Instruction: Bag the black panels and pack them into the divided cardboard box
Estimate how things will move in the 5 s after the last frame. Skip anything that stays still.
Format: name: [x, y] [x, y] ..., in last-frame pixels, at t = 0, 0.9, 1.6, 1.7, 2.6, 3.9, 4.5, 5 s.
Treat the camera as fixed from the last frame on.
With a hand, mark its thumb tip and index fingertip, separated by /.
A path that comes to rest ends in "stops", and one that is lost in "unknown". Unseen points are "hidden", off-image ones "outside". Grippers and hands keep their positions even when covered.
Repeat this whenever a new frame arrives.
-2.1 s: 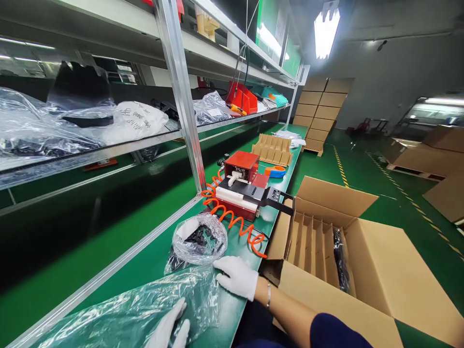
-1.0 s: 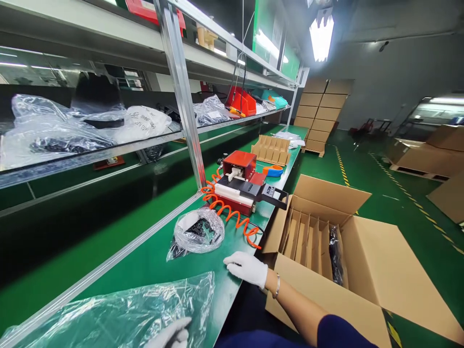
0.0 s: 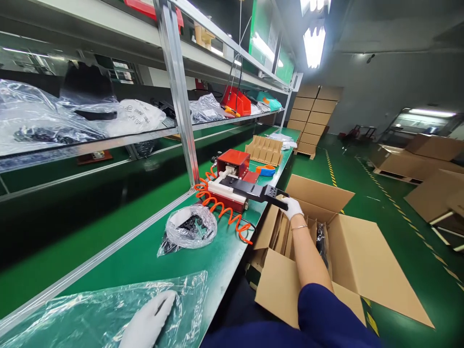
black plastic panel: [255, 191] [221, 251] [42, 276] [49, 268] [114, 201] [63, 261] [90, 286] [94, 284]
left hand: [170, 296]/[176, 296] [189, 322]/[173, 318] [91, 317]/[81, 318] [91, 313]/[86, 309] [151, 271]/[113, 262] unknown
right hand: [281, 194]/[282, 198] [236, 186]/[230, 171] [132, 308]/[128, 288] [138, 299]/[135, 284] unknown

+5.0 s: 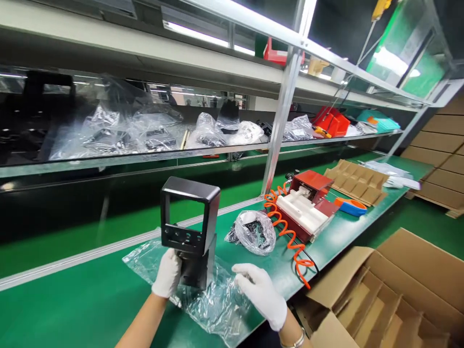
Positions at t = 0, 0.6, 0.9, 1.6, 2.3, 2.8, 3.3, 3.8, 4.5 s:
black plastic panel: [193, 237] [237, 261] [248, 251] [229, 272] [226, 276] [221, 283] [313, 274] [316, 315] [267, 293]
clear plastic bag: [196, 290] [196, 290] [196, 290] [196, 290] [196, 290] [196, 290] [196, 290] [179, 261] [159, 266]
left hand: [181, 250]/[186, 248] [212, 272]/[190, 272] [190, 250]/[185, 243] [175, 253]/[179, 256] [174, 253]/[176, 257] unknown
right hand: [237, 279]/[230, 272] [278, 250]/[282, 231] [308, 246]/[313, 249] unknown

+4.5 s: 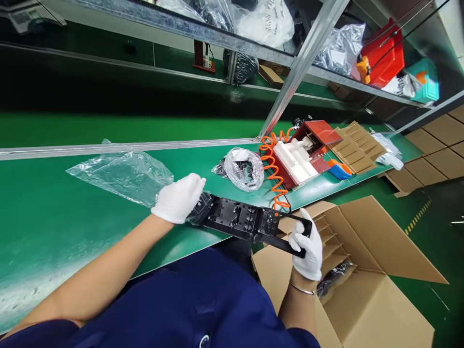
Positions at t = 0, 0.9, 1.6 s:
black plastic panel: [246, 220] [240, 203] [186, 200]
clear plastic bag: [130, 179] [149, 170] [132, 188]
left hand: [205, 184]/[196, 189] [201, 190]/[199, 194] [220, 195]/[218, 204]
right hand: [296, 233]/[302, 213] [283, 226]/[293, 207] [234, 216]/[243, 193]

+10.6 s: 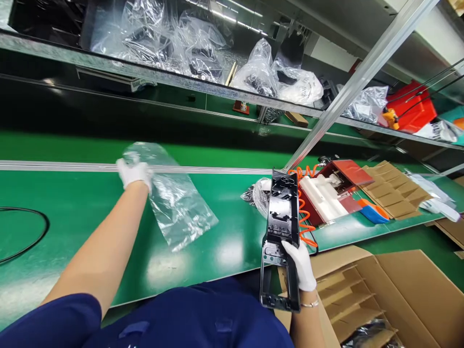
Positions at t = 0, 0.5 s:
black plastic panel: [281, 235] [273, 226]
right hand: [281, 239]/[279, 232] [274, 230]/[272, 223]

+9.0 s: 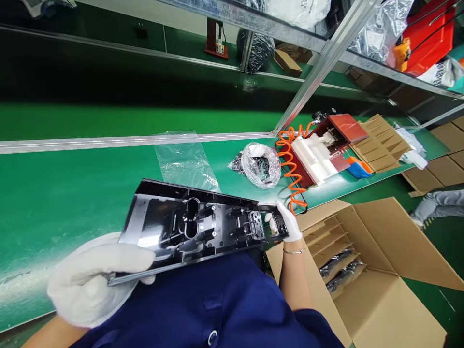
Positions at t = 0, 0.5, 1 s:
black plastic panel: [218, 228] [219, 223] [221, 215]

